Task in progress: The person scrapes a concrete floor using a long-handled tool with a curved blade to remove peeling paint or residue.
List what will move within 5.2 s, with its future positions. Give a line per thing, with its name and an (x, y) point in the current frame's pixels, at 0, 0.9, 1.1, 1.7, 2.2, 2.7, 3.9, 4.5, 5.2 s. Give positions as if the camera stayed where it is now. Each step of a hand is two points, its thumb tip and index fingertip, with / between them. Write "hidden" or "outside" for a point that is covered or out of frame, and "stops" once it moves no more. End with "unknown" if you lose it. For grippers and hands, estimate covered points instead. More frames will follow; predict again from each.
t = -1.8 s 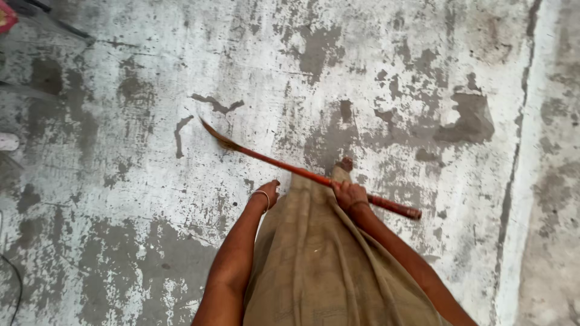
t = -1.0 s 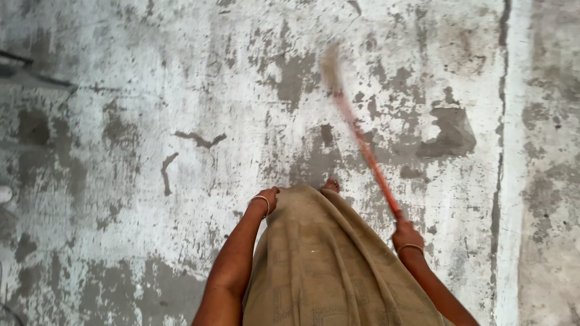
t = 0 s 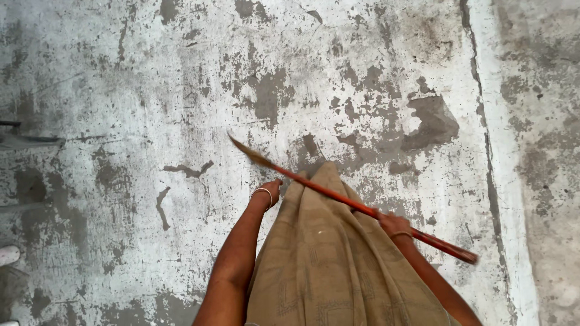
long orange-handled broom: (344, 200) (318, 173) (358, 146) (282, 153) (344, 108) (269, 123) (342, 44) (318, 80) (306, 24)
left hand: (277, 191)/(280, 183) (259, 186)/(256, 179) (254, 178)/(252, 172) (244, 149)/(245, 146) (227, 151)/(229, 147) (227, 143)/(229, 138) (217, 120)/(216, 111) (253, 51)/(256, 48) (255, 17)/(255, 16)
right hand: (383, 222)/(375, 206) (351, 187)/(342, 177) (385, 184)/(386, 174) (306, 162)/(311, 163) (351, 158)/(359, 149) (297, 133)/(296, 131) (358, 76)/(362, 79) (360, 94)/(357, 82) (338, 45)/(337, 35)

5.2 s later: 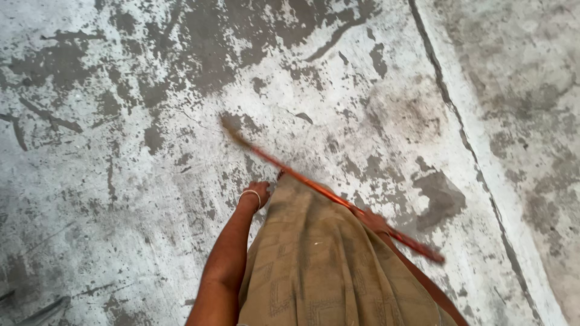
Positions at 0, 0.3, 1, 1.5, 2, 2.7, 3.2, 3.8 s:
long orange-handled broom: (324, 192) (360, 171) (310, 134) (385, 99) (378, 85) (339, 41) outside (405, 36)
left hand: (271, 193)/(268, 186) (250, 167)/(248, 160) (250, 147)/(249, 143) (272, 111)/(271, 107) (286, 88)/(285, 86) (294, 28)/(294, 27) (274, 18)/(276, 20) (282, 4)/(282, 7)
right hand: (365, 216)/(359, 200) (380, 188)/(382, 198) (344, 156)/(337, 144) (402, 142)/(403, 130) (403, 107)/(403, 102) (368, 60)/(365, 57) (380, 38)/(387, 33) (397, 68)/(399, 71)

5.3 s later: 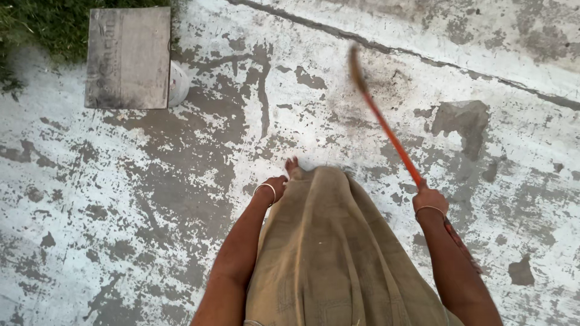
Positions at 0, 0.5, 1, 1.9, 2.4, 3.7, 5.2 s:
long orange-handled broom: (404, 157) (370, 211) (380, 192) (423, 181) (466, 227) (395, 215) (314, 142)
left hand: (286, 186)/(286, 181) (260, 188)/(260, 183) (261, 200)/(261, 195) (310, 227)/(308, 223) (326, 243)/(324, 236) (315, 236)/(312, 230) (253, 190)/(248, 184)
right hand: (422, 191)/(424, 182) (412, 237)/(403, 225) (411, 238)/(406, 225) (452, 243)/(455, 225) (489, 235)/(492, 235) (418, 233)/(409, 220) (339, 151)/(332, 140)

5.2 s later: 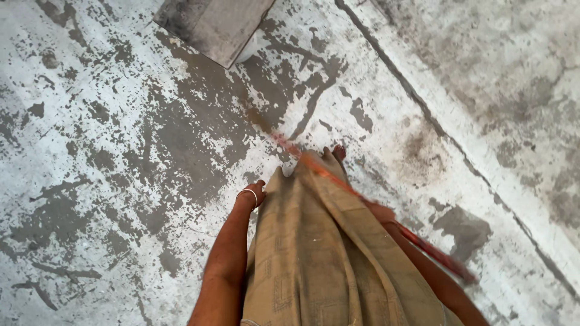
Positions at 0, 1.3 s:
long orange-handled broom: (343, 186) (379, 55)
left hand: (265, 193)/(262, 184) (272, 95)/(269, 94)
right hand: (361, 208)/(359, 194) (395, 85)/(395, 74)

